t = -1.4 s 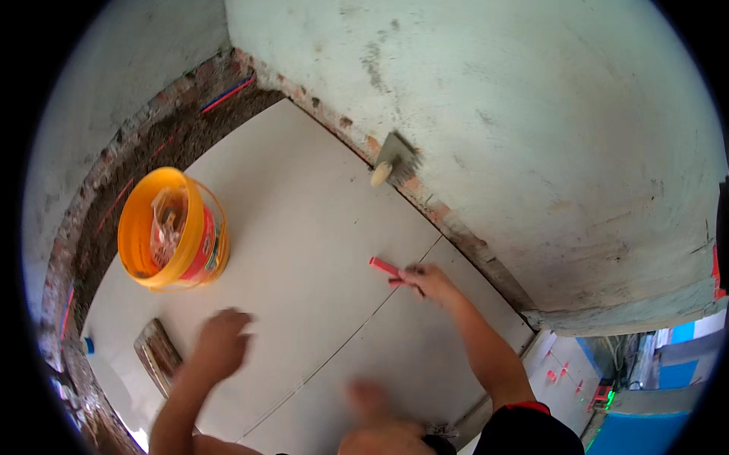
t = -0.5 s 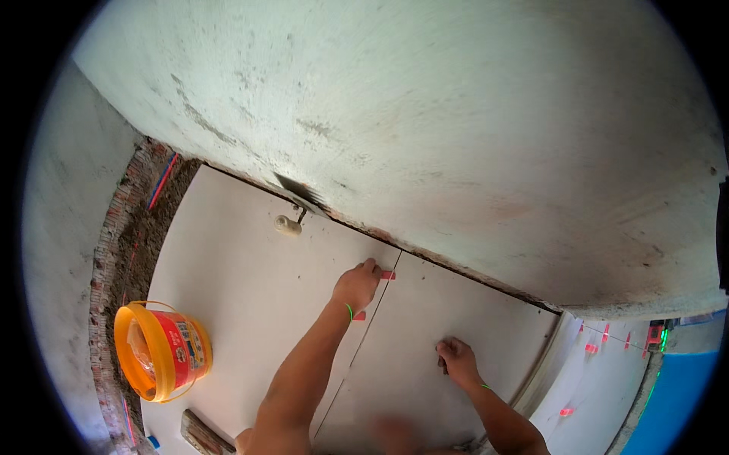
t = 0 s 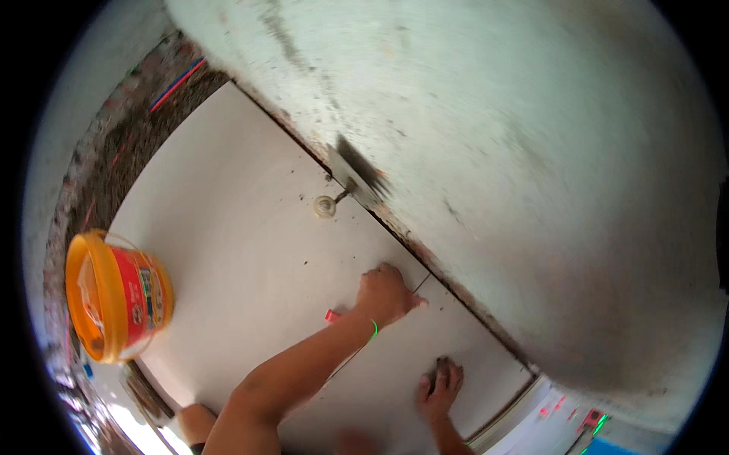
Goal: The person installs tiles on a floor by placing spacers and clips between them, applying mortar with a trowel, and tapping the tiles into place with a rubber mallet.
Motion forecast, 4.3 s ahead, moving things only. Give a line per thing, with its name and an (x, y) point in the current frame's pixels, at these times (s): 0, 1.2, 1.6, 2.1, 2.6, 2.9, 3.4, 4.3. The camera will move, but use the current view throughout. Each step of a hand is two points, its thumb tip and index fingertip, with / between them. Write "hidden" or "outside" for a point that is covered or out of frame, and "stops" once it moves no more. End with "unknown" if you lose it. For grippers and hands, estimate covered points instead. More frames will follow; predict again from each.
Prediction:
red tile leveling wedge: (333, 316) (320, 372) (320, 374) (324, 375) hidden hidden hidden (327, 379)
left hand: (419, 301)/(390, 284) (296, 371)/(310, 362) (302, 373)/(317, 364) (314, 374)/(322, 360) (342, 392)/(310, 364) (342, 389)/(316, 376) (325, 381)/(321, 379) (118, 287)/(116, 284)
right hand: (429, 376)/(442, 362) (406, 369)/(419, 351) (405, 376)/(416, 359) (399, 370)/(412, 352) (401, 376)/(411, 358) (399, 377)/(408, 359) (391, 377)/(398, 359) (414, 388)/(420, 372)

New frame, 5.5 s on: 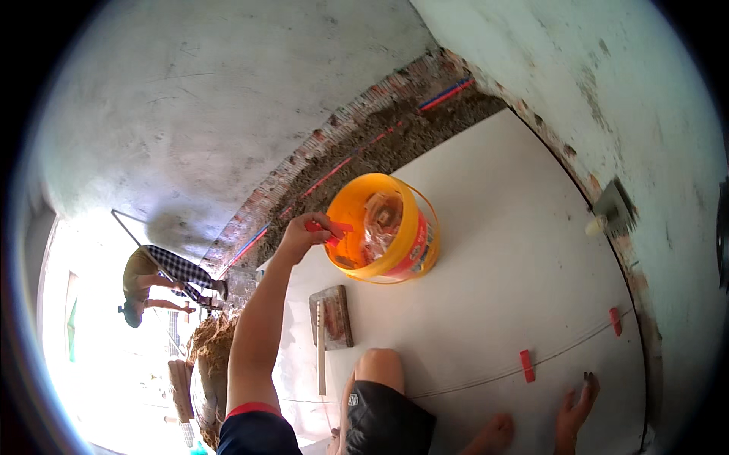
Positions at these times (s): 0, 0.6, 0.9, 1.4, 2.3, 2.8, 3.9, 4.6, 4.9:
red tile leveling wedge: hidden (383, 356) (389, 349) (396, 340) (423, 382) (423, 386) (426, 393) stops
red tile leveling wedge: (339, 229) (380, 342) (398, 353) (396, 366) (396, 366) (396, 366) (396, 366) (396, 366) (362, 351)
red tile leveling wedge: (323, 233) (382, 354) (401, 359) (387, 367) (311, 371) stops
dark red tile leveling wedge: hidden (382, 356) hidden hidden (334, 356) stops
left hand: (329, 236)/(328, 228) (366, 356)/(372, 344) (387, 359)/(390, 348) (372, 362)/(377, 345) (424, 398)/(410, 396) (425, 397)/(412, 395) (419, 420)/(408, 400) (402, 429)/(404, 413) (341, 432)/(342, 428)
right hand: (576, 390)/(588, 376) (401, 346)/(401, 337) (422, 354)/(427, 343) (408, 352)/(407, 331) (438, 385)/(442, 375) (435, 384)/(442, 374) (445, 400)/(462, 380) (393, 375)/(391, 353) (372, 357)/(363, 341)

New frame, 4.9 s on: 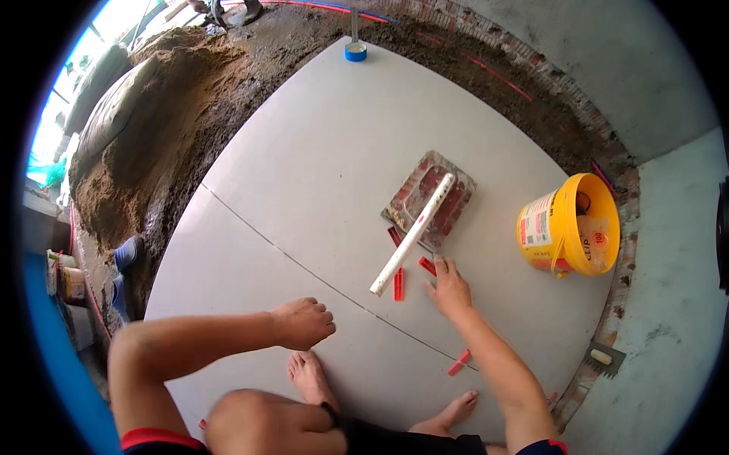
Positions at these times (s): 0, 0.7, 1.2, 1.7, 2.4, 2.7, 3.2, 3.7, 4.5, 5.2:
red tile leveling wedge: (429, 266) (386, 304) (384, 302) (381, 310) (374, 312) (379, 320) (366, 315) stops
red tile leveling wedge: (399, 283) (399, 283) (399, 283) (399, 283) (399, 283) (399, 283) (399, 283) (399, 283) (311, 243) (287, 263)
tile beating float with long white handle: (429, 199) (429, 199) (429, 199) (429, 199) (429, 199) (429, 199) (429, 199) (446, 191) (437, 175) (437, 175)
left hand: (319, 339)/(318, 331) (340, 288)/(351, 263) (338, 286)/(337, 254) (338, 281)/(328, 250) (345, 287)/(329, 253) (349, 286)/(331, 251) unknown
right hand: (429, 280)/(438, 257) (391, 303)/(396, 288) (380, 294)/(394, 286) (380, 298)/(394, 300) (367, 321)/(390, 308) (376, 325)/(395, 318) (382, 303)/(387, 281) (426, 277)/(444, 269) (313, 237)/(305, 227) (282, 254)/(285, 242)

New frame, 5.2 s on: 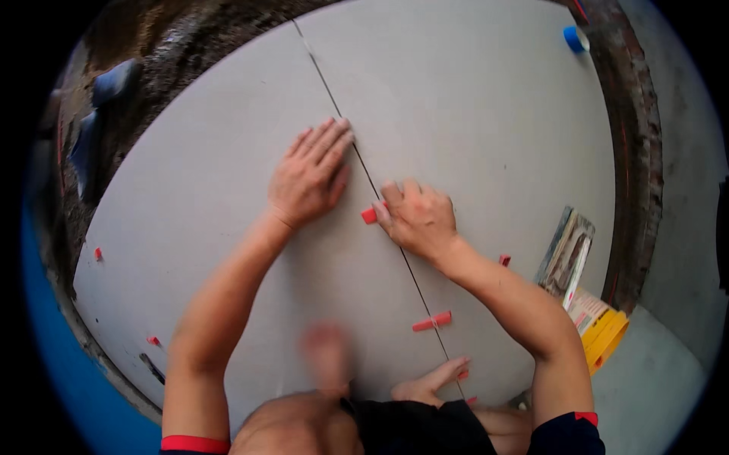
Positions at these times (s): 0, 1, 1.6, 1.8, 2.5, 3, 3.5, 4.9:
dark red tile leveling wedge: (503, 262) (474, 152) (329, 34) (320, 43) (311, 43) (327, 40) (312, 49) (312, 50)
tile beating float with long white handle: (566, 253) (566, 253) (566, 253) (566, 253) hidden hidden hidden (519, 298)
left hand: (341, 166)/(349, 133) (329, 128)/(332, 96) (328, 116)/(332, 89) (325, 119)/(327, 91) (339, 118)/(332, 87) (351, 120)/(344, 93) (356, 120)/(351, 92) (377, 263)/(401, 232)
right hand: (379, 205)/(394, 193) (481, 153)/(481, 152) (358, 51)/(350, 36) (350, 49)/(339, 41) (339, 45)/(343, 21) (319, 50)/(358, 50) (322, 41)/(338, 57) (492, 334)/(482, 339)

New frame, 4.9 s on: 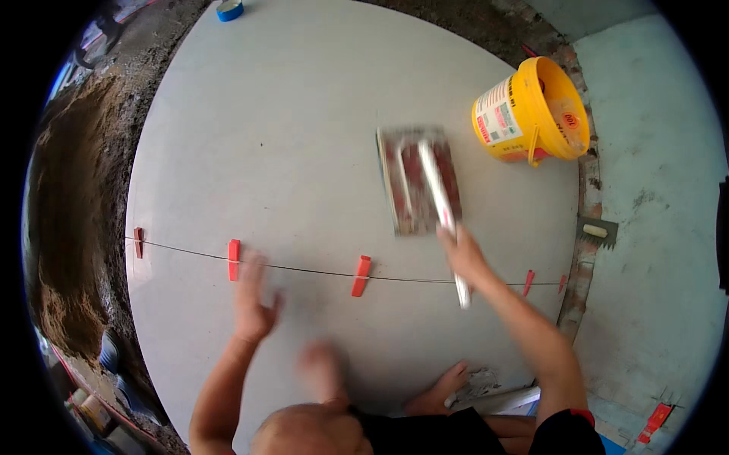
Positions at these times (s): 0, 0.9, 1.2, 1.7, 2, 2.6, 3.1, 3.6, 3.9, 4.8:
tile beating float with long white handle: (419, 180) (410, 353) (406, 338) (412, 323) (329, 352) (319, 326) (257, 323) (246, 311) (247, 317) (204, 382)
white-headed rubber mallet: outside outside outside outside outside outside outside outside outside (92, 405)
left hand: (277, 288)/(263, 258) (310, 304)/(327, 279) (311, 305)/(328, 278) (260, 334)/(247, 310) (226, 333)/(202, 312) (220, 283)/(203, 251) (289, 323)/(281, 296) (272, 348)/(253, 335) outside (138, 396)/(132, 393)
right hand: (440, 228)/(449, 238) (461, 380)/(474, 374) (456, 376)/(469, 372) (451, 357)/(465, 353) (408, 392)/(417, 375) (357, 357)/(378, 348) (335, 357)/(346, 341) (356, 292)/(364, 275) (312, 229)/(307, 217) (91, 349)/(128, 363)

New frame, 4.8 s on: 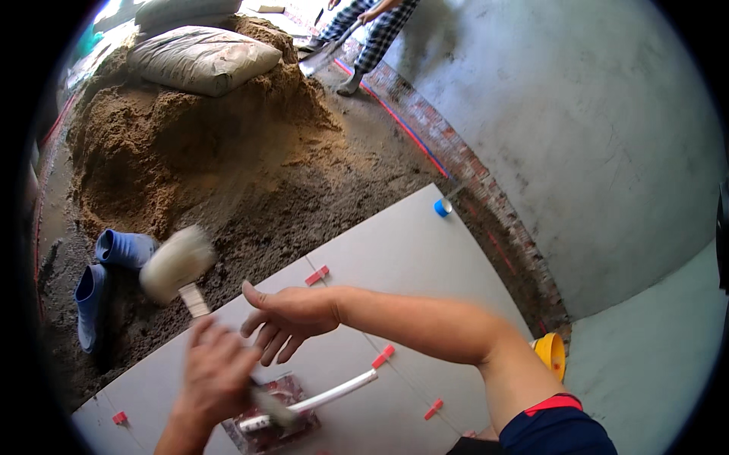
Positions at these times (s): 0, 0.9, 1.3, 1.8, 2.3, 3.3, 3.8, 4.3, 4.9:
white-headed rubber mallet: (205, 318) (500, 229) (496, 201) (524, 233) (529, 240) (516, 252) (499, 241) (493, 234) (487, 222)
left hand: (248, 374)/(244, 366) (356, 336)/(326, 301) (347, 333)/(321, 298) (324, 345)/(289, 334) (314, 345)/(288, 348) (332, 331)/(303, 339) (338, 331)/(308, 340) (336, 333)/(317, 343) (346, 337)/(329, 351)
right hand: (245, 281)/(241, 334) (493, 225)/(494, 232) (492, 206)/(491, 215) (524, 223)/(522, 227) (529, 232)/(530, 237) (515, 248)/(515, 250) (493, 242)/(494, 247) (483, 237)/(482, 241) (477, 226)/(478, 230)

